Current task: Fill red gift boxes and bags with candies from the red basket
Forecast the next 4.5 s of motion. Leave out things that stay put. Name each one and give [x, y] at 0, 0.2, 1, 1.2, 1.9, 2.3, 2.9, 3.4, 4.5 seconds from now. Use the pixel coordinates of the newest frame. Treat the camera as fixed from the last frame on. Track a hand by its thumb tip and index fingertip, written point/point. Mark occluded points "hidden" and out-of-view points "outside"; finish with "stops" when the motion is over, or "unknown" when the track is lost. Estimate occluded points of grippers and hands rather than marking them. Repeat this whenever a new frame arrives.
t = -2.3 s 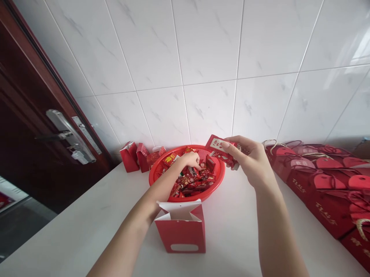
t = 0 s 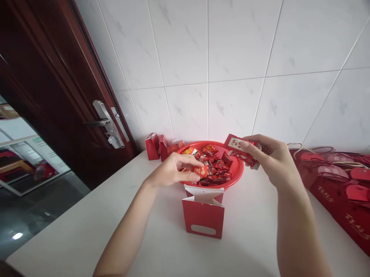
red gift box with window: [203, 214] [203, 214] [206, 209] [206, 209] [207, 209] [207, 209] [207, 208] [206, 208] [207, 205]
bunch of red and white snack packets: [242, 150] [240, 152] [224, 170] [213, 183] [208, 188] [213, 174] [206, 191] hidden hidden
small orange-red candy: [201, 171] [203, 195] hidden hidden hidden hidden hidden hidden hidden
left hand: [201, 178]/[204, 169] [199, 191]/[209, 187] [199, 197]/[202, 186] [197, 203]/[204, 185] [197, 205]/[203, 186] [198, 202]/[204, 183] [198, 201]/[202, 188] [198, 198]/[206, 185] [201, 185]/[204, 186]
right hand: [239, 141]/[238, 146] [236, 144]/[236, 147] [216, 169]/[216, 165] [205, 186]/[202, 178] [209, 183]/[193, 181] [206, 179]/[202, 170] [206, 192]/[198, 191] [208, 190]/[198, 195] [216, 187]/[210, 181]

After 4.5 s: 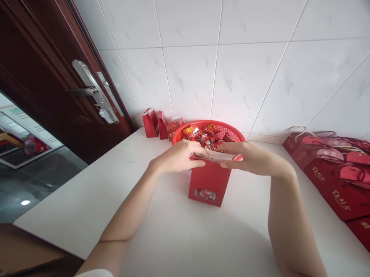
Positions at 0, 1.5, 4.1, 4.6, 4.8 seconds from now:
red gift box with window: [209, 179] [217, 204] hidden hidden hidden
left hand: [204, 161]/[206, 163] [202, 181]/[208, 172] unknown
right hand: [220, 163]/[213, 158] [233, 195]/[229, 193] unknown

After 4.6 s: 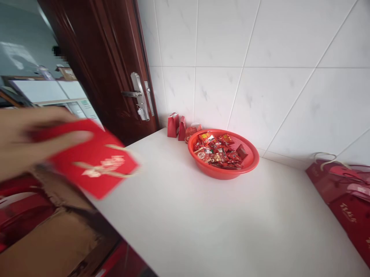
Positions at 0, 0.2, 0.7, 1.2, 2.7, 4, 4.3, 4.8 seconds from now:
red gift box with rope handles: hidden [182, 178] [215, 200] [217, 199] [212, 196] stops
bunch of red and gold snack packets: hidden hidden hidden hidden hidden [225, 144] [227, 145] [235, 145]

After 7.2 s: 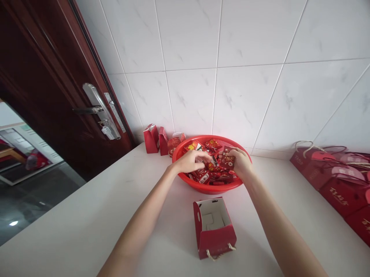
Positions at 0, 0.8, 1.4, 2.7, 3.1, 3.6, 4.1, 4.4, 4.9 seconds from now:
left hand: [203, 166]/[212, 162] [208, 155]/[211, 153] [204, 162]/[214, 164] [203, 155]/[209, 154] [206, 149]/[208, 146] [212, 155]/[213, 155] [208, 186]/[219, 168] [208, 181]/[215, 174] [209, 181]/[215, 177]
right hand: [227, 154]/[229, 150] [218, 148]/[219, 150] [220, 152]/[223, 150] [222, 150]/[224, 148] [222, 148]/[225, 149] [221, 149]/[224, 149] [224, 147]/[227, 147] stops

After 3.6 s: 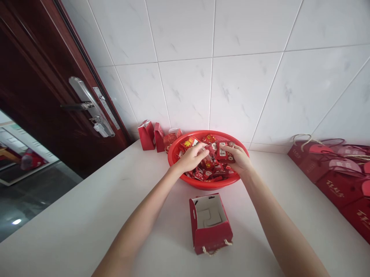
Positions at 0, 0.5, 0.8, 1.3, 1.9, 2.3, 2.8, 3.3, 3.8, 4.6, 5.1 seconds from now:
small red wrapped candy: hidden hidden hidden hidden hidden hidden hidden hidden [207, 144] [206, 154] [211, 221]
left hand: [209, 151]/[210, 151] [205, 183]/[216, 164] [205, 177]/[212, 170] [206, 178]/[212, 173] [215, 149]/[212, 149] [207, 146]/[207, 153] [208, 163]/[212, 161] [208, 145]/[210, 147] [205, 141]/[208, 143] [207, 156]/[208, 150] [204, 201]/[212, 209]
right hand: [217, 145]/[220, 145] [220, 143]/[223, 142] [220, 143]/[224, 143] [220, 144]/[224, 143] [226, 142]/[228, 141] [226, 141]/[228, 142] [225, 142]/[227, 142] [225, 141]/[228, 142] [217, 146]/[221, 145] stops

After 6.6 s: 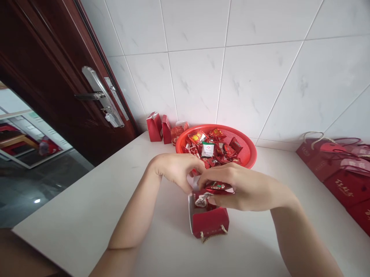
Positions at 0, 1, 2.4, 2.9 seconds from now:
red gift box with rope handles: [208, 211] [211, 212] [214, 211] [214, 217]
bunch of red and gold snack packets: [213, 191] [213, 173] [210, 208] hidden
left hand: [192, 196]/[199, 189] [202, 200]/[209, 199] [204, 201]/[210, 184] [206, 197]/[215, 187]
right hand: [210, 198]/[202, 196] [203, 180]/[206, 172] [224, 194]/[212, 185] [236, 222]/[228, 223]

